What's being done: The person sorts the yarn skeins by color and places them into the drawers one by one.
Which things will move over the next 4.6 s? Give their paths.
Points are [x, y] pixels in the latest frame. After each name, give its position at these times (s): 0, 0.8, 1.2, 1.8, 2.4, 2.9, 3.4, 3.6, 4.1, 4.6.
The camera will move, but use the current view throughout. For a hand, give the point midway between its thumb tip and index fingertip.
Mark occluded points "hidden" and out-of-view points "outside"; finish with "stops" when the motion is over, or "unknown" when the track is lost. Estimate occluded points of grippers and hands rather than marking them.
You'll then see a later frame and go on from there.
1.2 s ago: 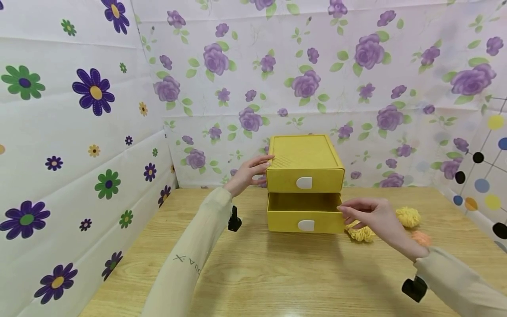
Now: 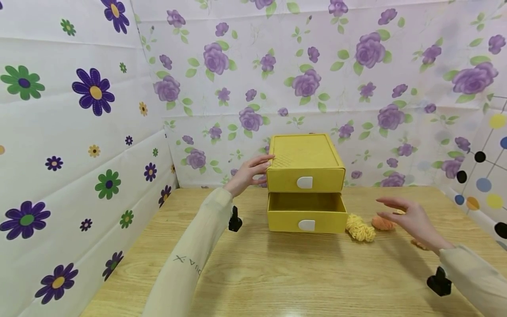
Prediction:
larger orange yarn skein: [383, 223] [383, 223] [382, 222] [382, 222] [377, 207] [368, 200] [364, 196] [361, 197] [347, 197] [325, 195]
right hand: [372, 205] [377, 214] [374, 215] [372, 217] [370, 203] [362, 197] [358, 194] [355, 194] [342, 194] [322, 193]

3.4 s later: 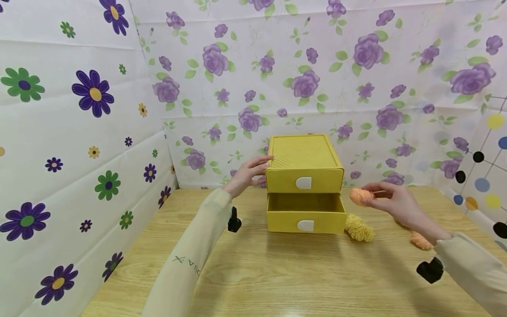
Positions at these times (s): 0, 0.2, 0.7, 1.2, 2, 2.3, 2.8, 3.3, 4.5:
larger orange yarn skein: [362, 196] [360, 197] [345, 197] [324, 196] [298, 194] [290, 197] [284, 198] [280, 211] hidden
right hand: [357, 194] [353, 195] [340, 195] [320, 194] [294, 191] [286, 194] [281, 195] [285, 194] [344, 197]

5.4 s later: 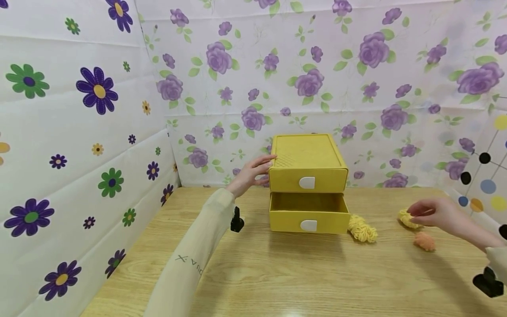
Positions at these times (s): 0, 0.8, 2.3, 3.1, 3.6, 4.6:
smaller orange yarn skein: [425, 241] [425, 241] [425, 240] [397, 219] [384, 212] [365, 201]
right hand: [401, 215] [416, 228] [410, 233] [383, 211] [372, 205] [355, 196]

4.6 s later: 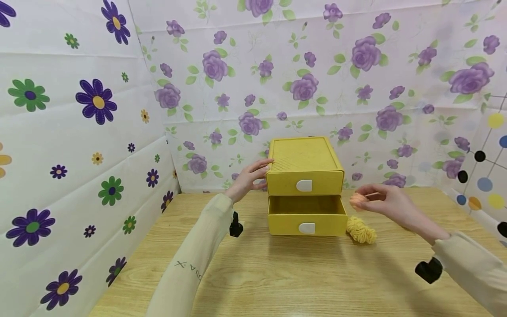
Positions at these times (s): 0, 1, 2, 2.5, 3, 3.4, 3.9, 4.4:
smaller orange yarn skein: [359, 202] [334, 198] [318, 209] stops
right hand: [351, 197] [327, 195] [322, 197] [321, 201] [315, 212] [312, 219] [310, 224] [308, 220]

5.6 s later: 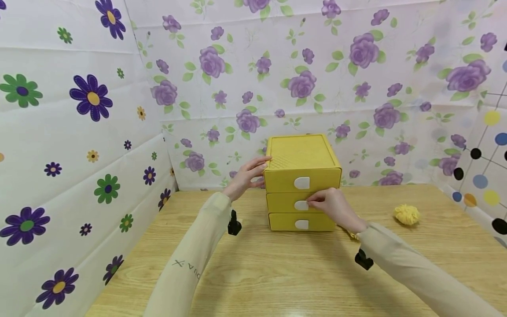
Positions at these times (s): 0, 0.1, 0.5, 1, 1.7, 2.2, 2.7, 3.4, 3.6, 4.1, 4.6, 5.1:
yellow bottom drawer with white handle: [302, 222] [302, 222] [302, 222] [302, 222] [302, 223] [303, 230] [304, 237] [305, 245] stops
right hand: [303, 202] [303, 202] [305, 212] [304, 219] [303, 222] [304, 230] [306, 237] [306, 245] [306, 244] [314, 232] [331, 210] [343, 208]

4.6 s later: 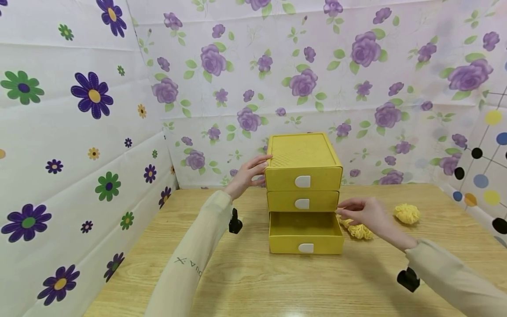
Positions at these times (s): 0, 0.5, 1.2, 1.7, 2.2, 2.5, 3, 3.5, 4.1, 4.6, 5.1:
long yellow yarn skein: [358, 230] [358, 230] [358, 230] [355, 225] [355, 225] [357, 223] [364, 212] [365, 212] [354, 219] [333, 220] [311, 220]
right hand: [332, 209] [344, 207] [347, 213] [346, 219] [349, 222] [352, 219] [359, 210] [364, 210] [355, 216] [336, 216] [313, 215]

